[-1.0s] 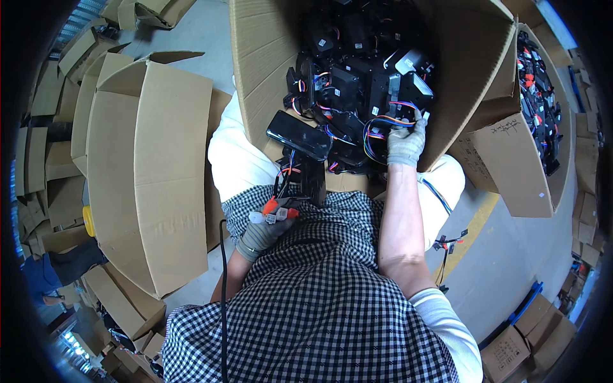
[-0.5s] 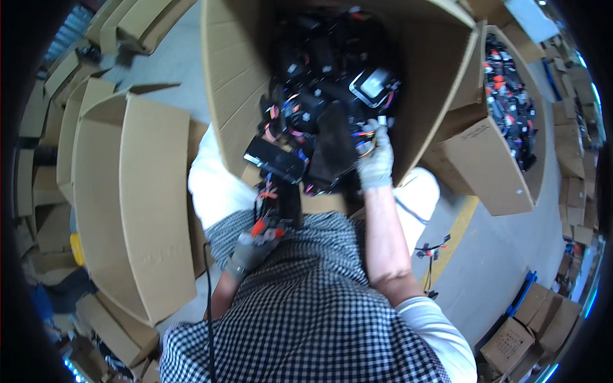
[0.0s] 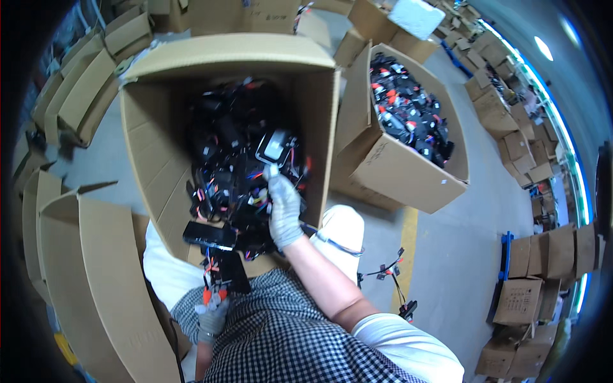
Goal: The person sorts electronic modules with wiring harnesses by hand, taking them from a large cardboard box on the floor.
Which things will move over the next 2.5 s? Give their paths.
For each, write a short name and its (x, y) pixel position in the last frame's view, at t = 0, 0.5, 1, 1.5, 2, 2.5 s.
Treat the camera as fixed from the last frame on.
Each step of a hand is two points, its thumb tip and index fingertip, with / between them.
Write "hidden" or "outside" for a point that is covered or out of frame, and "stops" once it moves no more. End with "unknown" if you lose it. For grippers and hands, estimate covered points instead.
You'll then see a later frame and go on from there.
bunch of black modules with wires and red and white connectors: (216, 263) (209, 255) (188, 274) (207, 277) (220, 281) (209, 281)
black module with multicolored wiring harness: (257, 220) (252, 251) (230, 257) (246, 272) hidden hidden
left hand: (223, 305)/(225, 300) (204, 274)/(204, 259) (197, 291)/(200, 273) (216, 298)/(215, 286) (248, 306)/(248, 293) (226, 303)/(225, 291)
right hand: (276, 180)/(270, 173) (239, 288)/(237, 288) (222, 256)/(223, 248) (258, 269)/(254, 265) (244, 279)/(236, 269) (247, 281)/(244, 294)

